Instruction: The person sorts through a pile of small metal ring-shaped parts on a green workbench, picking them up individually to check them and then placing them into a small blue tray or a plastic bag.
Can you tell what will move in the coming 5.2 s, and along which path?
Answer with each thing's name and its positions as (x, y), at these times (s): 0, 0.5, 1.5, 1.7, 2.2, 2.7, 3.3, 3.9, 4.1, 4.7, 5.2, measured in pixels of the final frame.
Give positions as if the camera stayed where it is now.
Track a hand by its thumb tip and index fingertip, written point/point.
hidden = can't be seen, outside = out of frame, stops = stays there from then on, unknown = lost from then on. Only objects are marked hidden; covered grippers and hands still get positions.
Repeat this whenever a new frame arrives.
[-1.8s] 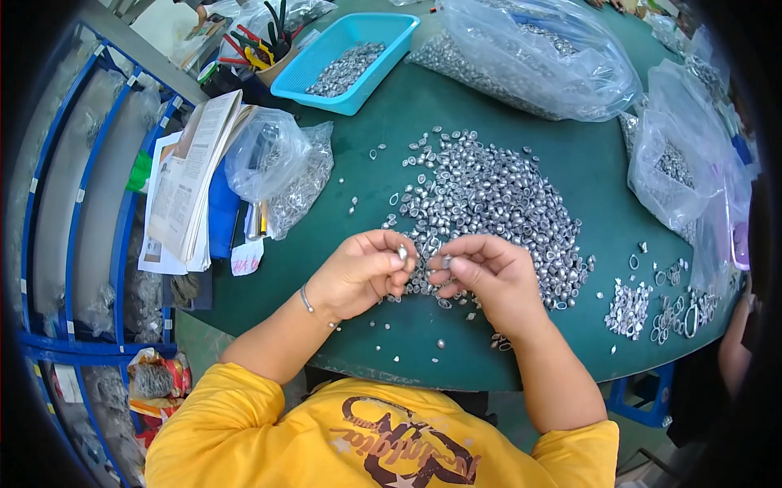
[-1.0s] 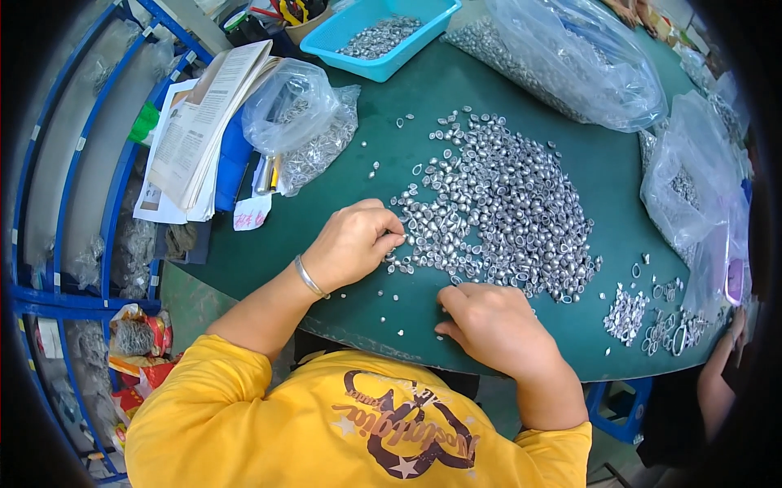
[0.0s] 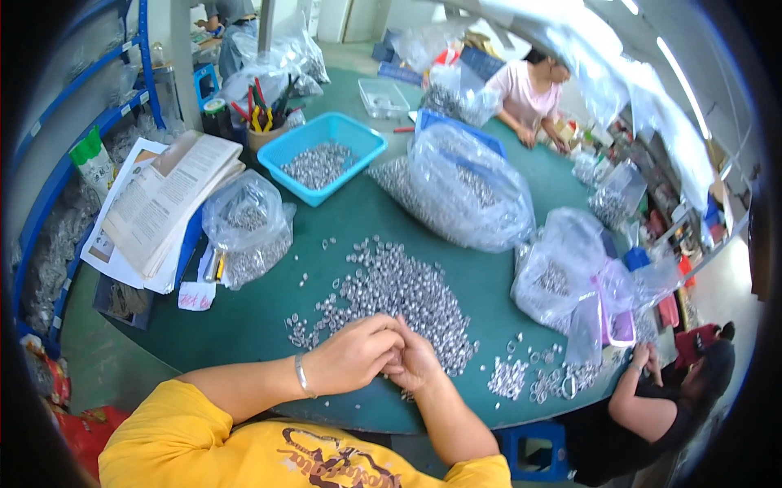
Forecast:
handful of silver oval metal parts: hidden hidden hidden (338, 316) (349, 324) (332, 332) (348, 317) (366, 300) (363, 298) (354, 290) (385, 282)
left hand: (393, 355)/(397, 347) (310, 342)/(312, 335) (294, 346)/(293, 341) (292, 343)/(291, 339) (290, 343)/(289, 338) (286, 335)/(285, 330) (273, 312)/(273, 309) (273, 317)/(274, 314) stops
right hand: (403, 316)/(383, 328) (515, 186)/(507, 189) (346, 311)/(342, 306) (344, 318)/(339, 312) (355, 326)/(349, 314) (337, 334)/(334, 330) (321, 315)/(320, 312) (367, 304)/(360, 296) (350, 294)/(352, 292) (355, 278)/(349, 279) (391, 270)/(381, 268)

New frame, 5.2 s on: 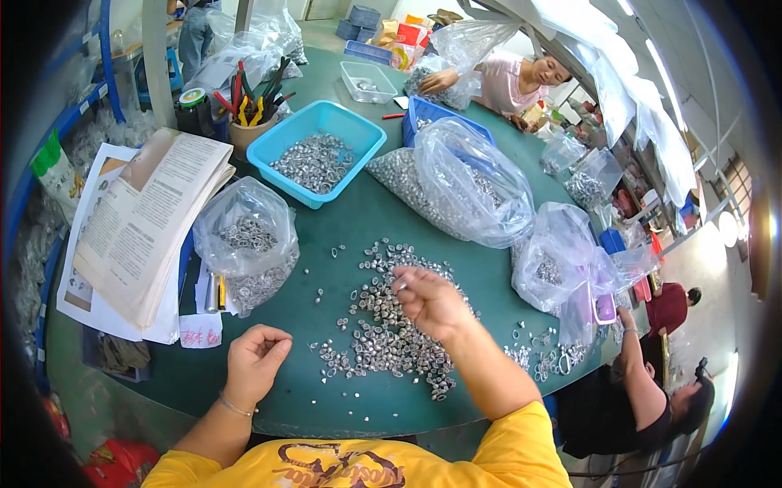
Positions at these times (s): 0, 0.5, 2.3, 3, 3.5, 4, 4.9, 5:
handful of silver oval metal parts: (402, 285) (499, 216) hidden hidden hidden hidden hidden hidden
right hand: (408, 273)/(396, 271) (525, 207)/(495, 198) (410, 346)/(408, 343) (417, 328)/(408, 322) (395, 330)/(395, 327) (362, 357)/(356, 355) (421, 308)/(416, 299) (410, 319)/(404, 316)

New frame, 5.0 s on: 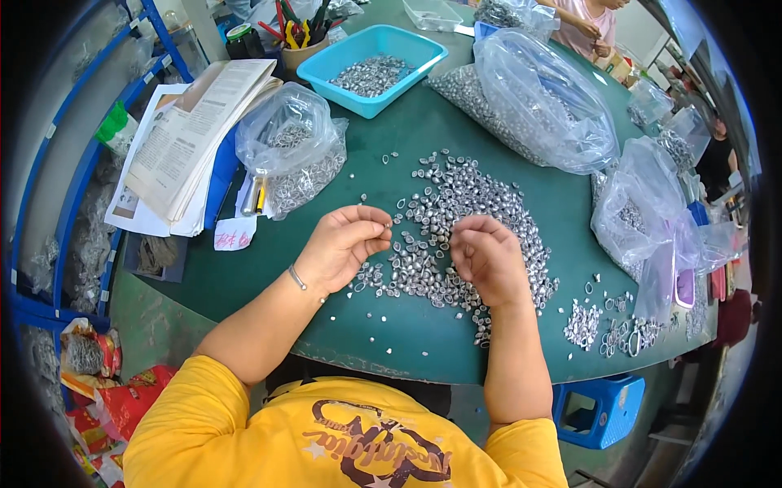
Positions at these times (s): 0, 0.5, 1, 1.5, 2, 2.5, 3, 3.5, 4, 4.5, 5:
left hand: (377, 223)/(385, 218) (380, 229)/(388, 224) (419, 271)/(421, 261) (412, 269)/(418, 264) (413, 244)/(423, 229) (410, 241)/(426, 232) (395, 210)/(403, 208) (418, 246)/(420, 250) (379, 196)/(388, 192) (397, 201)/(396, 197) (381, 153)/(371, 150)
right hand: (461, 236)/(455, 232) (451, 243)/(448, 242) (447, 279)/(455, 274) (456, 241)/(451, 237) (459, 240)/(452, 230) (436, 245)/(436, 238) (431, 275)/(435, 272) (449, 244)/(438, 245) (522, 213)/(514, 204) stops

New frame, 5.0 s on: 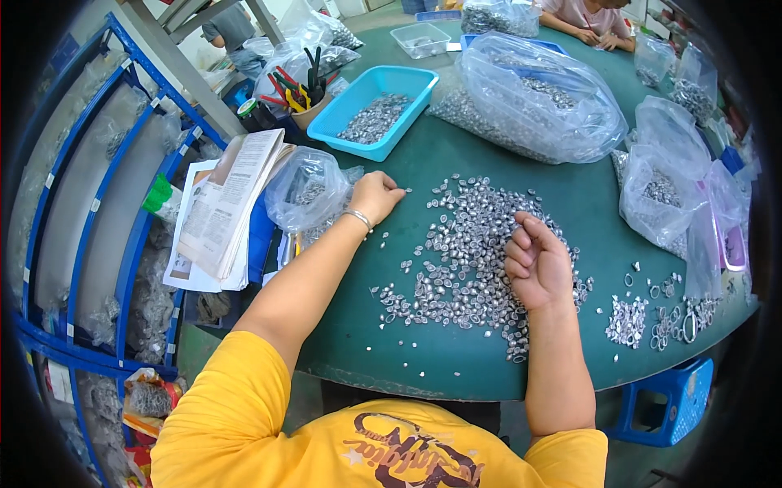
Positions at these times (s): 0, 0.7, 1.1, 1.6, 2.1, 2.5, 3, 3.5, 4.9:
handful of thin metal rings: hidden hidden (431, 204) (430, 225) (430, 250) hidden hidden hidden (419, 294)
left hand: (400, 192)/(391, 190) (447, 197)/(444, 195) (439, 187)/(434, 192) (449, 225)/(447, 219) (440, 233)/(447, 235) (438, 290)/(443, 289) (432, 292)/(434, 288) (428, 278)/(424, 283) (423, 280)/(432, 274)
right hand: (531, 220)/(520, 215) (532, 220)/(520, 213) (531, 220)/(520, 215) (530, 220)/(517, 214) (504, 280)/(500, 276) (498, 303)/(495, 298) (482, 301)/(486, 296) (525, 279)/(522, 281) (504, 320)/(507, 313)

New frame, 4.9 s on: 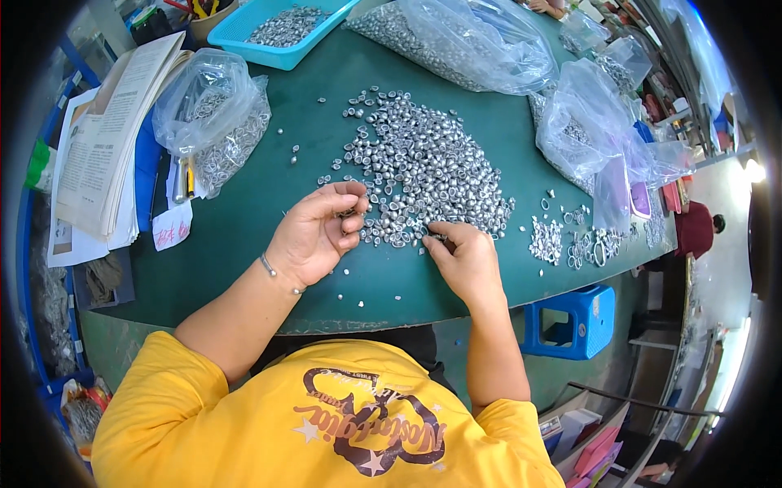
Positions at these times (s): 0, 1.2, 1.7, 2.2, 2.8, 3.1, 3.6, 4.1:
handful of thin metal rings: (346, 213) (343, 214) (345, 212) (344, 213) (340, 214) (376, 251) (340, 224) (328, 206)
left hand: (350, 197)/(359, 190) (347, 197)/(355, 190) (348, 197)/(356, 190) (346, 198)/(357, 190) (344, 199)/(353, 191) (364, 205)/(401, 229) (344, 198)/(358, 208) (327, 182)/(338, 192)
right hand: (432, 238)/(432, 232) (467, 236)/(466, 235) (454, 226)/(456, 223) (465, 232)/(468, 232) (488, 234)/(489, 229) (437, 208)/(430, 209) (416, 201)/(461, 168) (498, 202)/(495, 193)

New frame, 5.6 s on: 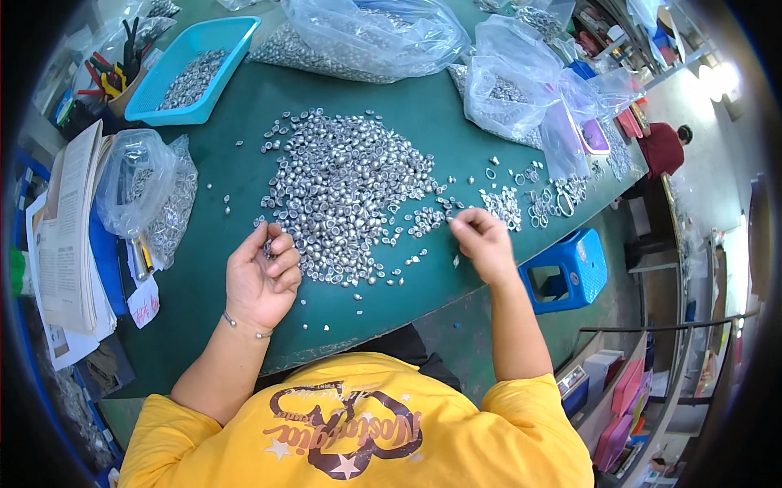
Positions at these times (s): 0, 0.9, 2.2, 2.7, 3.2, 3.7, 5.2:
handful of thin metal rings: (268, 248) (274, 250) (276, 251) (275, 247) (274, 247) (274, 247) (111, 175)
left hand: (263, 224)/(272, 230) (268, 225)/(279, 229) (270, 226)/(280, 230) (267, 222)/(279, 226) (269, 221)/(278, 226) (268, 223)/(280, 228) (85, 169)/(97, 145)
right hand: (452, 228)/(454, 226) (433, 224)/(431, 226) (405, 210)/(409, 205) (366, 250)/(368, 242) (394, 242)/(393, 236) (405, 233)/(397, 224) (347, 161)/(341, 158)

